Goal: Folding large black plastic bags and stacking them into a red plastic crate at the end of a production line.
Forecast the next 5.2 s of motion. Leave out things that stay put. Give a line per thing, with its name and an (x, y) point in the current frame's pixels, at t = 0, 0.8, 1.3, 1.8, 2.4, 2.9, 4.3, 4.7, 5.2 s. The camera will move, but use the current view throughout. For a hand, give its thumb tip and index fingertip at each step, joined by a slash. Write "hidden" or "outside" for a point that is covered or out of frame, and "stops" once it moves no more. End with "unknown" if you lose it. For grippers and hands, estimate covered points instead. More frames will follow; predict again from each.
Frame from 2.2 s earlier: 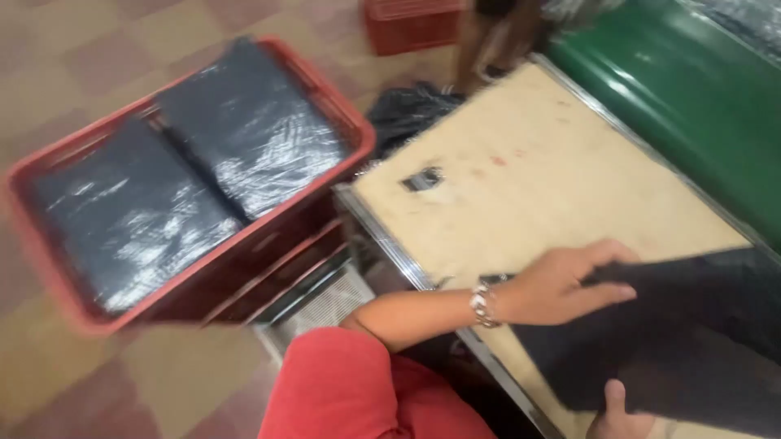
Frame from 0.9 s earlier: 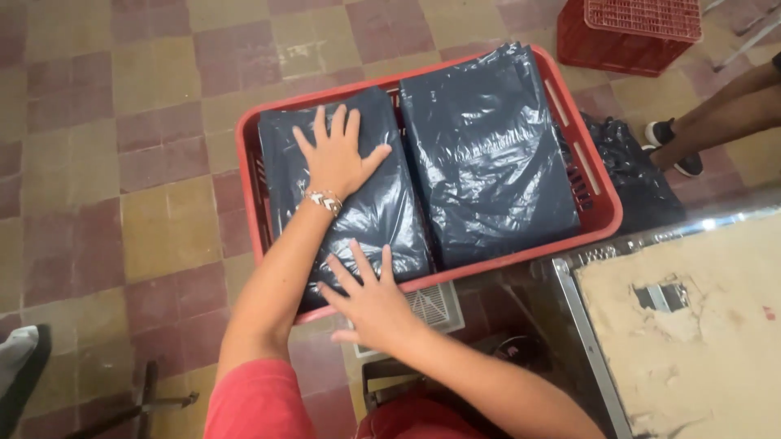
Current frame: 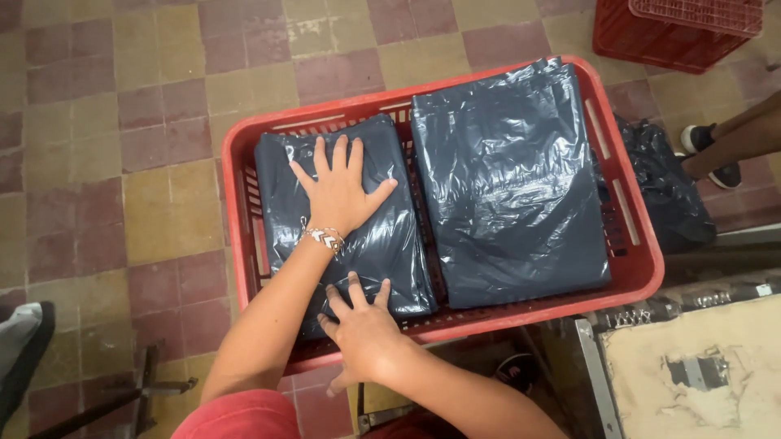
left hand: (394, 182)/(357, 141) (399, 184)/(367, 145) (694, 434)/(780, 413) outside outside outside outside outside outside
right hand: (326, 397)/(318, 315) outside/(503, 374) outside outside outside outside outside outside outside

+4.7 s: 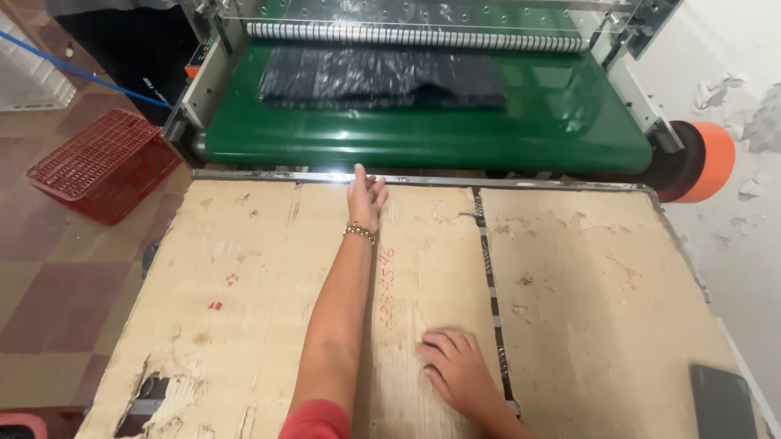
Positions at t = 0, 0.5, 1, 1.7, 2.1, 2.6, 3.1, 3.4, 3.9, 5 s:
black plastic bag: (381, 67) (389, 158) (345, 368) (391, 290) (369, 286) (362, 325) (366, 361) (365, 374) (367, 368) (373, 333)
left hand: (356, 166)/(367, 171) (339, 213)/(339, 216) outside (257, 213)/(232, 174) (172, 406)/(152, 420) outside outside outside outside (294, 420)/(268, 369)
right hand: (427, 367)/(418, 352) (521, 321)/(524, 305) (548, 361)/(546, 329) (555, 257)/(554, 241) (561, 390)/(564, 363) (583, 437)/(596, 407) outside outside outside (467, 407)/(498, 353)

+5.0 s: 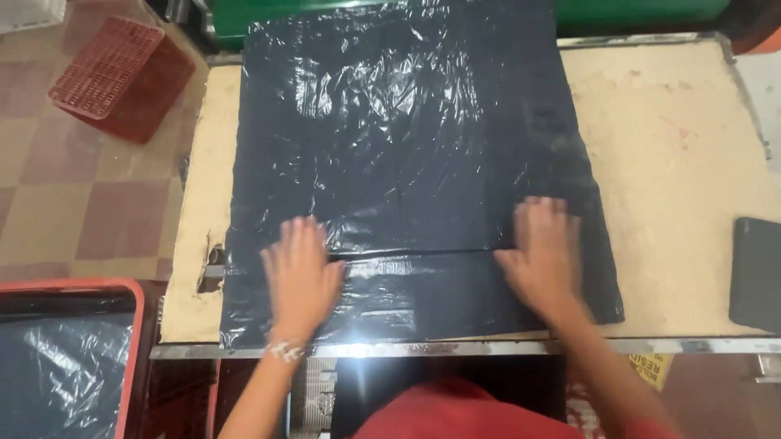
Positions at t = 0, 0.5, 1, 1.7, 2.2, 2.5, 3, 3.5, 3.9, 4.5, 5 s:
black plastic bag: (409, 177) (410, 161) (400, 160) (392, 147) (422, 186) (422, 208) (415, 202) (412, 208) (422, 214) (427, 169) (433, 218)
left hand: (342, 261)/(313, 221) (324, 155)/(297, 124) (313, 100)/(290, 75) (380, 84)/(386, 86) (226, 72)/(278, 73) (268, 96)/(248, 117) (301, 68)/(290, 49) (313, 108)/(289, 84) (302, 100)/(302, 90) (245, 53)/(247, 56) (257, 264)/(260, 260)
right hand: (499, 250)/(530, 201) (505, 140)/(542, 105) (497, 80)/(526, 54) (537, 13)/(572, 6) (577, 101)/(574, 93) (572, 125)/(560, 115) (524, 76)/(518, 67) (484, 99)/(503, 66) (543, 87)/(545, 72) (607, 33)/(601, 21) (623, 258)/(617, 255)

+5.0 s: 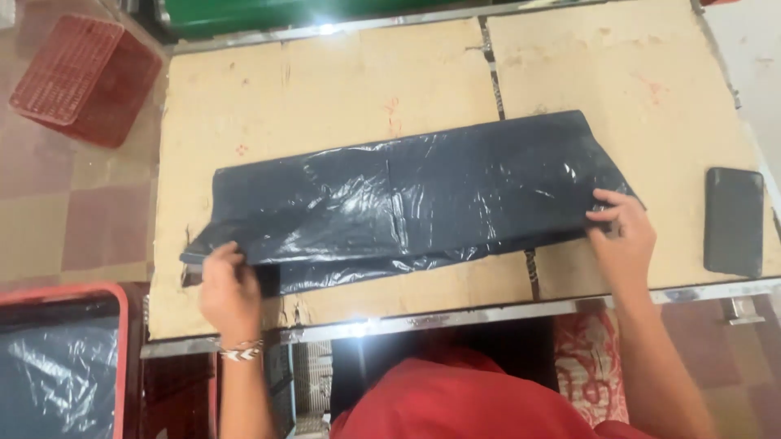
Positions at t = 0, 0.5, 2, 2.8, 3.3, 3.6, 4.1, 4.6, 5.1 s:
black plastic bag: (409, 201) (407, 213) (412, 206) (430, 258) (480, 202) (482, 209) (489, 207) (495, 204) (476, 216)
left hand: (237, 263)/(239, 258) (266, 312)/(265, 300) (261, 212)/(215, 191) (388, 284)/(396, 278) (384, 208)/(379, 216) (388, 203)/(379, 221) (394, 220)/(390, 189) (469, 151)/(454, 120) (420, 220)/(412, 200)
right hand: (597, 225)/(591, 222) (579, 254)/(574, 247) (524, 142)/(557, 114) (396, 321)/(393, 316) (478, 289)/(477, 266) (510, 314)/(518, 311) (428, 298)/(421, 256) (423, 310)/(425, 255) (484, 245)/(506, 223)

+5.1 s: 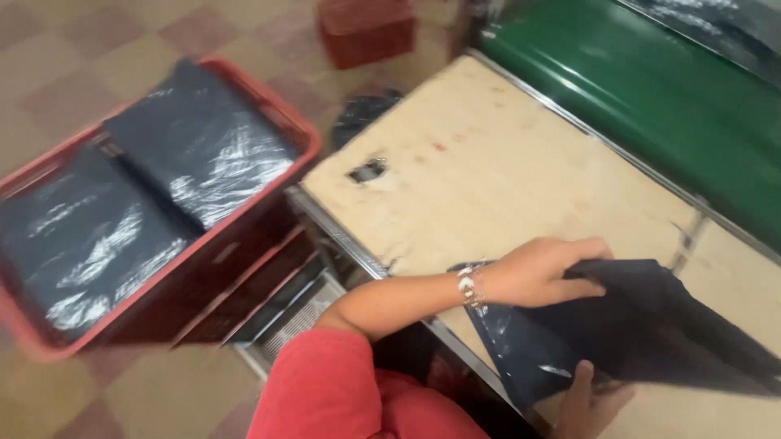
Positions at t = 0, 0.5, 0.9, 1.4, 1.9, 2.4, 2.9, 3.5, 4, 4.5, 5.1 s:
black plastic bag: (622, 332) (77, 123) (2, 204) outside (16, 203) (65, 221) hidden hidden hidden hidden hidden
black plastic bag: (714, 27) (714, 27) (714, 27) (714, 27) (714, 27) (714, 27) (714, 27) (714, 27) (714, 27) (714, 27) (650, 92)
left hand: (602, 290)/(605, 273) (94, 88)/(58, 77) outside (73, 165)/(29, 160) (103, 168)/(54, 170) (117, 168)/(61, 166) (270, 166)/(244, 141) (568, 243)/(567, 240) (560, 239)/(555, 241) (618, 156)/(611, 164) (613, 114)/(615, 123)
right hand: (590, 362)/(618, 364) (317, 208)/(327, 163) (171, 229)/(132, 218) (124, 300)/(103, 283) (133, 323)/(117, 289) (218, 296)/(200, 259) (551, 330)/(565, 311) (628, 317)/(638, 303) (620, 306)/(630, 297) (612, 309)/(634, 298) (623, 308)/(644, 298)

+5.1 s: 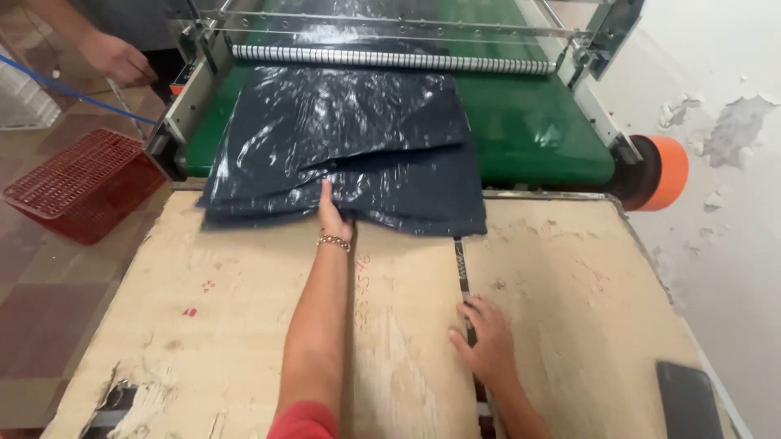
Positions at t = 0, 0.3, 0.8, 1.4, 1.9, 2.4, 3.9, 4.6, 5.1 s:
black plastic bag: (348, 140) (342, 189) outside outside outside outside outside (330, 310) (334, 335)
left hand: (328, 180)/(340, 181) (310, 213)/(319, 209) outside outside outside outside outside (127, 404)/outside outside
right hand: (452, 331)/(460, 307) (499, 303)/(499, 287) outside/(554, 404) outside outside outside outside (519, 361)/(526, 383) (545, 428)/(554, 433)

